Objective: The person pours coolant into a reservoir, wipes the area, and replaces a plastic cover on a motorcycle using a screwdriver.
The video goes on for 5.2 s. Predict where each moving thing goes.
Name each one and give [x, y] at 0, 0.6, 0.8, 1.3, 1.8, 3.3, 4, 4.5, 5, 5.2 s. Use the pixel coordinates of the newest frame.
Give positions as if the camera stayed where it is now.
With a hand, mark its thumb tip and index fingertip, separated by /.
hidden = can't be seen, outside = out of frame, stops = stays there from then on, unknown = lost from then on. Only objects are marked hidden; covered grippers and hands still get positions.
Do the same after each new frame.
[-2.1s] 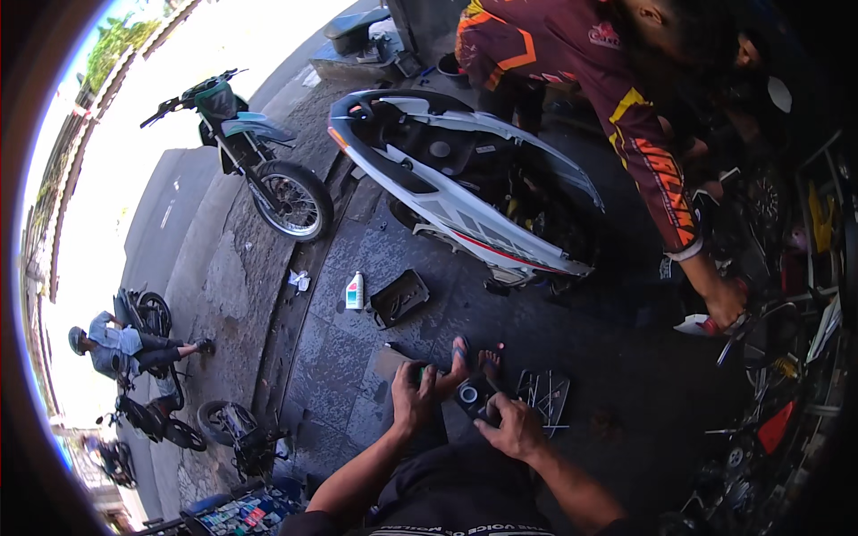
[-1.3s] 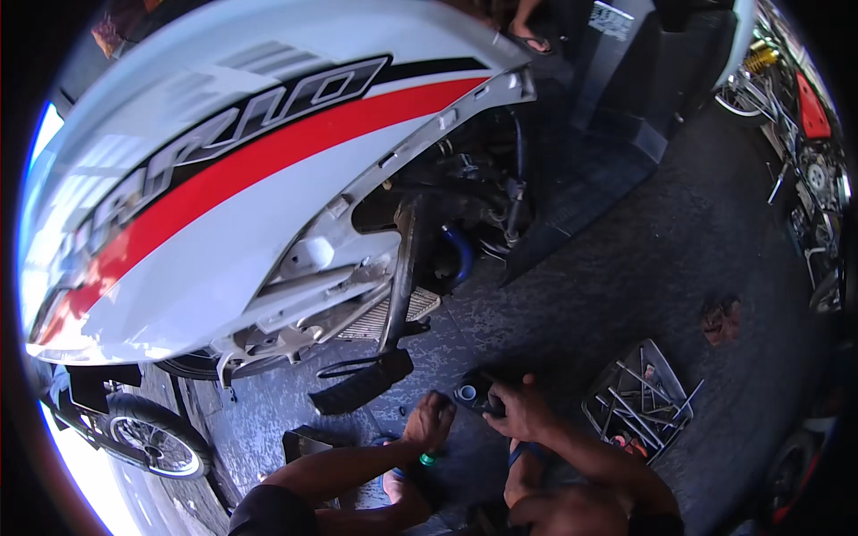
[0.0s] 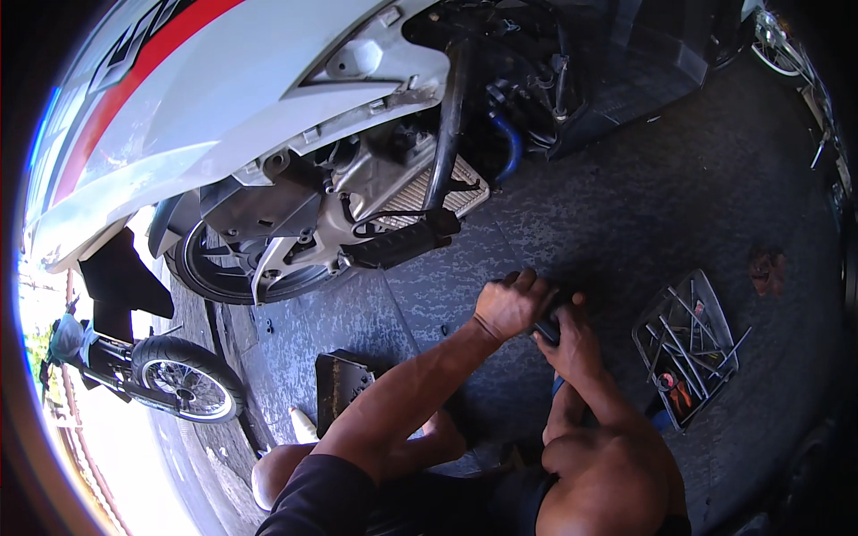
dark grey coolant bottle: [550, 316] [539, 305] [531, 310] [549, 313] [566, 309] [558, 307] [508, 339] [362, 316] [306, 248] [304, 231]
orange-handled pliers: [674, 390] [674, 390] [674, 390] [667, 394] [697, 358] [645, 321] [612, 362] [609, 354] stops
radiator cap: hidden [577, 337] [652, 380] hidden hidden hidden hidden hidden hidden hidden
round foil bottle seal: hidden hidden [517, 301] [545, 294] [570, 299] hidden [584, 310] stops
left hand: [549, 295]/[536, 292] [512, 298]/[506, 292] [539, 318]/[502, 284] [551, 328]/[530, 268] [566, 334]/[542, 280] [575, 332]/[545, 287] [528, 350]/[506, 339] [386, 346]/[368, 336] [315, 299]/[305, 266] [315, 292]/[301, 252]
right hand: [535, 337]/[553, 310] [561, 342]/[575, 332] [644, 373]/[652, 368] [658, 401]/[671, 386] [692, 398]/[687, 352] [640, 356]/[638, 350] [593, 394]/[589, 342] [379, 365]/[401, 318] [309, 295]/[340, 260] [297, 284]/[334, 244]

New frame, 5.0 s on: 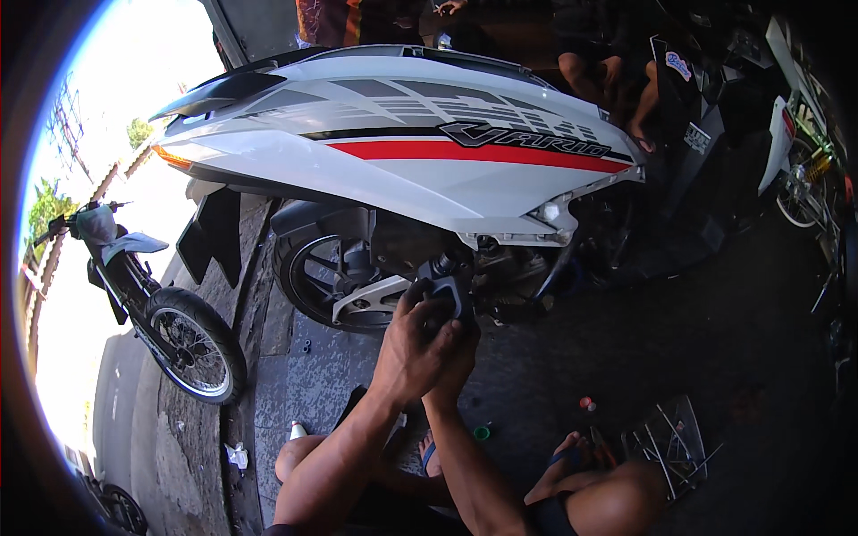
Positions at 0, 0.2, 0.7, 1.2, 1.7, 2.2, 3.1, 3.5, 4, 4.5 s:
dark grey coolant bottle: [444, 295] [448, 284] [446, 276] [453, 272] [446, 269] stops
left hand: [456, 326]/[442, 305] [458, 322]/[446, 296] [460, 311]/[454, 283] [468, 303]/[462, 274] [467, 304]/[460, 272] [471, 303]/[465, 273] stops
right hand: [421, 328]/[454, 313] [417, 317]/[455, 302] [418, 308]/[448, 291] [410, 308]/[448, 290] [407, 307]/[438, 290] [414, 305]/[440, 288] [413, 305]/[442, 289] [435, 315]/[442, 292] [431, 311]/[441, 291] [415, 308]/[438, 291]

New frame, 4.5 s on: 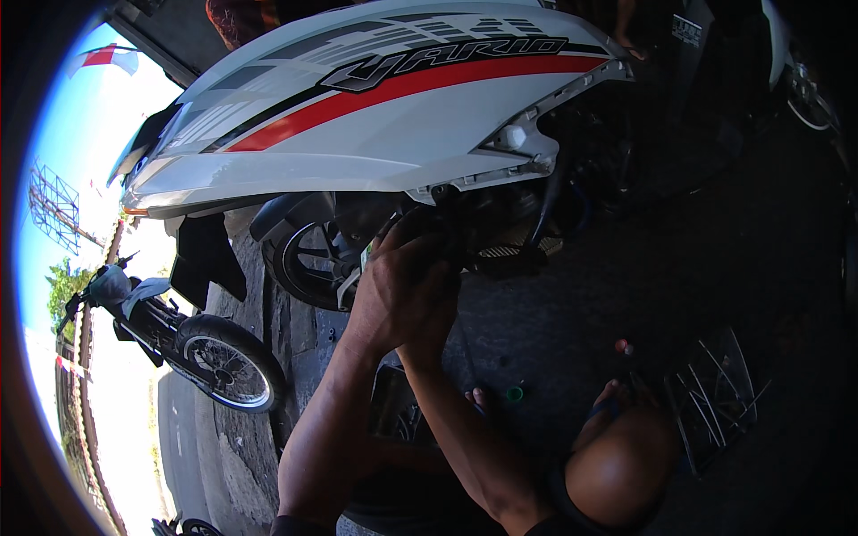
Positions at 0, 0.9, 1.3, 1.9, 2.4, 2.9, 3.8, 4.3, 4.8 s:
dark grey coolant bottle: [421, 230] [421, 229] [418, 230] [416, 232] [415, 228] [410, 228] [390, 245] stops
left hand: [442, 266]/[439, 239] [447, 267]/[448, 242] [444, 268]/[445, 240] [441, 271]/[438, 241] [442, 266]/[447, 240] [453, 267]/[453, 237] [454, 262]/[460, 233] stops

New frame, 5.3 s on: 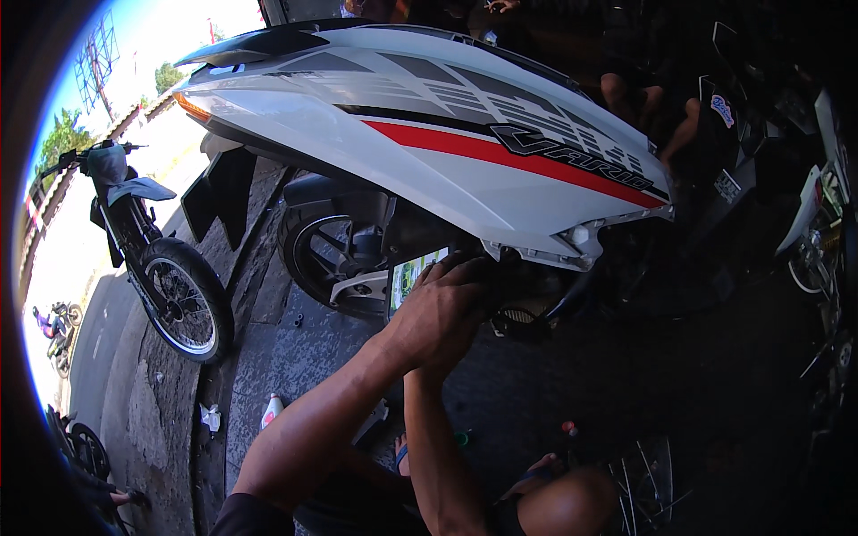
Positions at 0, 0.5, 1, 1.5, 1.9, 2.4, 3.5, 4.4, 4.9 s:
dark grey coolant bottle: [428, 276] [451, 294] [494, 368] [516, 431] hidden hidden [512, 423] [515, 423] [509, 420]
left hand: [481, 311]/[492, 290] [472, 336]/[462, 316] [508, 384]/[491, 374] [269, 337]/[352, 410] unknown
right hand: [415, 293]/[451, 285] [428, 328]/[459, 310] [502, 381]/[502, 377] [495, 434]/[532, 422] [487, 440]/[525, 427] [491, 437]/[528, 424] [503, 437]/[530, 429] [501, 444]/[532, 428] [493, 437]/[528, 427]

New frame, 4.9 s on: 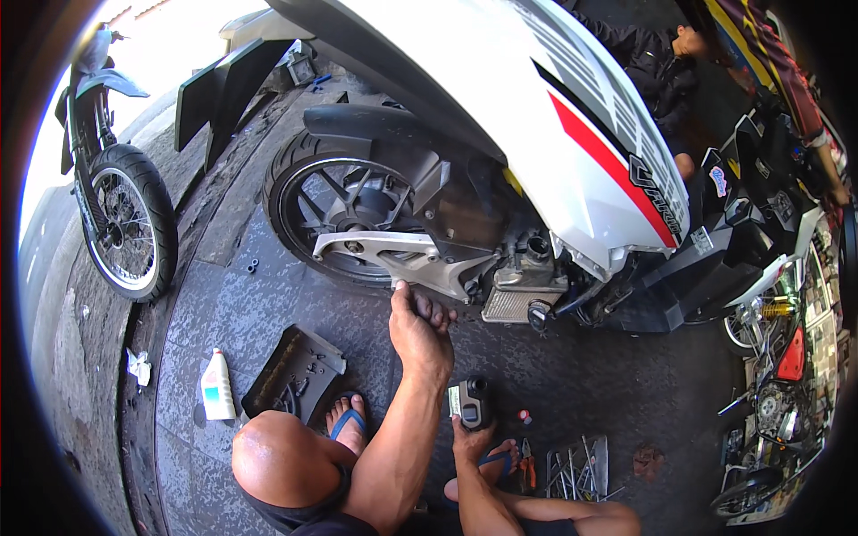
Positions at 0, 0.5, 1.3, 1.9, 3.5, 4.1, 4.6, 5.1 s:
dark grey coolant bottle: [471, 403] [463, 364] [460, 272] [459, 265] [471, 404] [487, 415] stops
left hand: [398, 284]/[417, 311] [383, 275]/[392, 293] [413, 257]/[434, 261] [421, 243]/[439, 252] [426, 368]/[429, 375] [425, 401]/[407, 395] [431, 420]/[418, 407] [428, 413]/[414, 400]
right hand: [454, 419]/[488, 412] [444, 379]/[469, 371] [449, 292]/[478, 292] [455, 279]/[475, 283] [460, 414]/[487, 410] [562, 386]/[574, 386] [567, 424]/[575, 410] [517, 427]/[537, 415]

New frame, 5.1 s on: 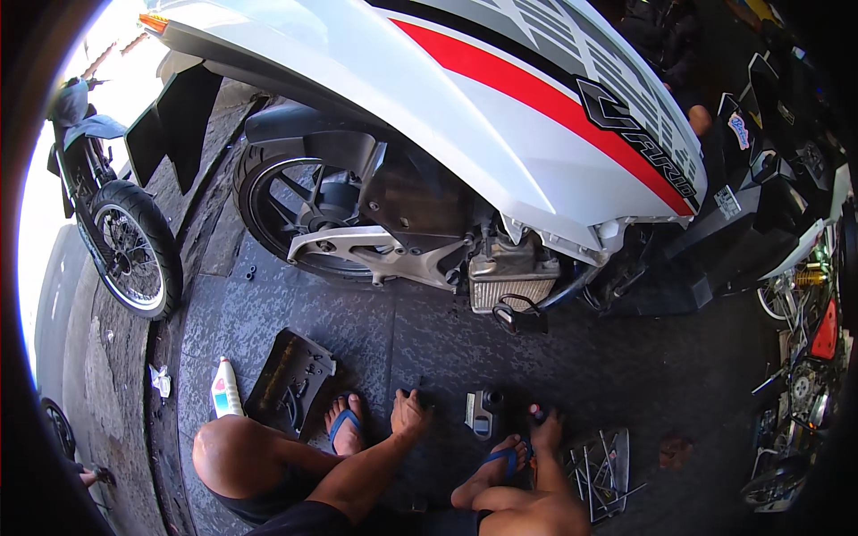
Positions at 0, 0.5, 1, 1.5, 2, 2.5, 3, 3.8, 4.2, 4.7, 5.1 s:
radiator cap: hidden hidden hidden hidden [571, 520] [566, 482] [547, 391] [459, 253] [481, 216] [492, 228] [520, 237]
left hand: [431, 407]/[417, 394] [435, 408]/[422, 395] [444, 410]/[429, 396] [432, 397]/[410, 385] [389, 361]/[376, 352] [412, 360]/[403, 354] [507, 380]/[512, 370] [467, 266]/[457, 247] [507, 224]/[500, 206] [519, 237]/[507, 207] [530, 238]/[523, 219]
right hand: [530, 418]/[552, 405] [525, 420]/[547, 409] [529, 440]/[554, 429] [549, 474]/[565, 469] [567, 514]/[571, 512] [526, 495]/[536, 495] [542, 411]/[561, 390] [549, 428]/[558, 409] [549, 440]/[555, 425] [547, 398]/[551, 381] [547, 392]/[555, 372]

